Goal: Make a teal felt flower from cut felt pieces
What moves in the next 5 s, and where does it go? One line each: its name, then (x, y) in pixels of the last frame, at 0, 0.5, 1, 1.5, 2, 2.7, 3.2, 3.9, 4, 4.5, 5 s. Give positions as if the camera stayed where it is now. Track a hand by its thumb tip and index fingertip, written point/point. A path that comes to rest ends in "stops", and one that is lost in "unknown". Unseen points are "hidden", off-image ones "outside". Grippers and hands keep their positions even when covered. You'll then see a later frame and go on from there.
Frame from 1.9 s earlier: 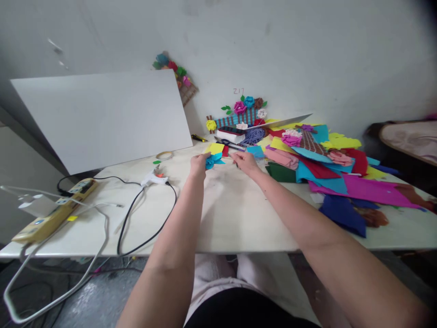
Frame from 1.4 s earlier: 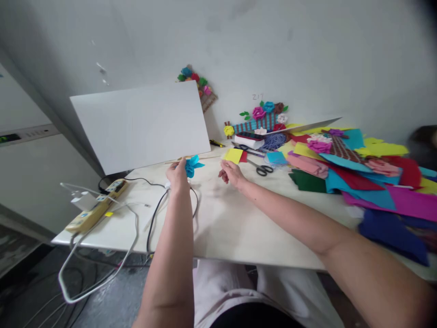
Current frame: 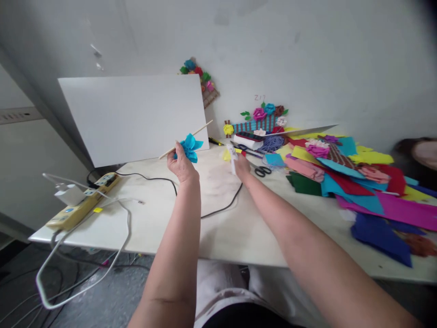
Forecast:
teal felt flower: (190, 148) (220, 164) (220, 168) (220, 170) (221, 171) (221, 172) (220, 170) (209, 160) (212, 160) (224, 165) (226, 168)
thin wooden stick: (186, 139) (221, 158) (222, 162) (221, 164) (222, 164) (221, 165) (220, 164) (210, 150) (212, 151) (227, 161) (233, 161)
white hot glue gun: (231, 157) (262, 146) (258, 154) (250, 160) (245, 163) (244, 164) (246, 161) (233, 172) (231, 172) (227, 184) (227, 184)
left hand: (175, 140)/(181, 149) (213, 155)/(213, 164) (213, 159)/(213, 166) (214, 159)/(215, 166) (214, 160)/(217, 166) (215, 160)/(217, 168) (212, 160)/(215, 166) (197, 152)/(201, 157) (201, 151)/(204, 157) (219, 154)/(218, 163) (222, 158)/(223, 162)
right hand: (232, 161)/(232, 157) (254, 156)/(255, 154) (245, 163)/(248, 167) (237, 169)/(243, 173) (235, 171)/(240, 173) (233, 171)/(237, 171) (236, 167)/(238, 170) (236, 177)/(231, 168) (234, 175)/(227, 168) (242, 167)/(242, 173) (244, 159)/(244, 163)

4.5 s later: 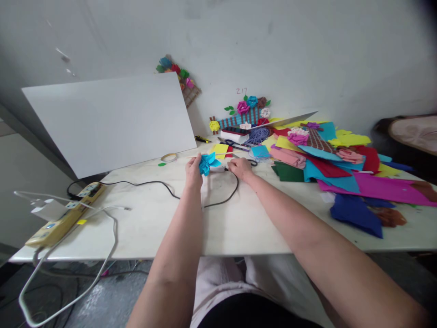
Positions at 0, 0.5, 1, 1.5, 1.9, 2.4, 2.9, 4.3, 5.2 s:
teal felt flower: (208, 163) (210, 165) (216, 168) stops
thin wooden stick: (211, 159) (217, 158) (219, 159) stops
left hand: (201, 152)/(202, 161) (205, 156)/(207, 160) (213, 159)/(213, 164) (214, 160)/(213, 163) (213, 163)/(211, 164) stops
right hand: (228, 163)/(229, 169) (227, 154)/(228, 159) (222, 160)/(220, 159) (223, 163)/(216, 162) (226, 163)/(217, 160) (225, 162)/(218, 159) (225, 162)/(218, 159) (223, 162)/(221, 161) (223, 160)/(217, 161)

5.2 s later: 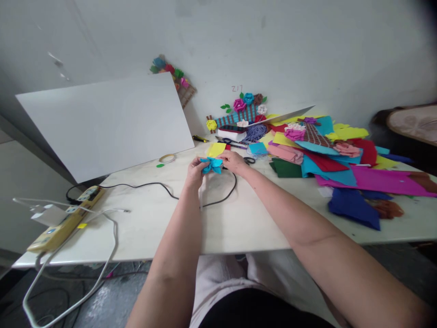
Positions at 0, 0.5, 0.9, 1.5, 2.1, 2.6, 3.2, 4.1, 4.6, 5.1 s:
left hand: (209, 162)/(205, 162) (210, 161)/(205, 161) (208, 161)/(203, 163) (201, 157)/(202, 162) (208, 158)/(204, 162) (212, 162)/(209, 161) (206, 157)/(205, 160) (213, 159)/(209, 161) (210, 161)/(208, 160) (209, 161)/(205, 160)

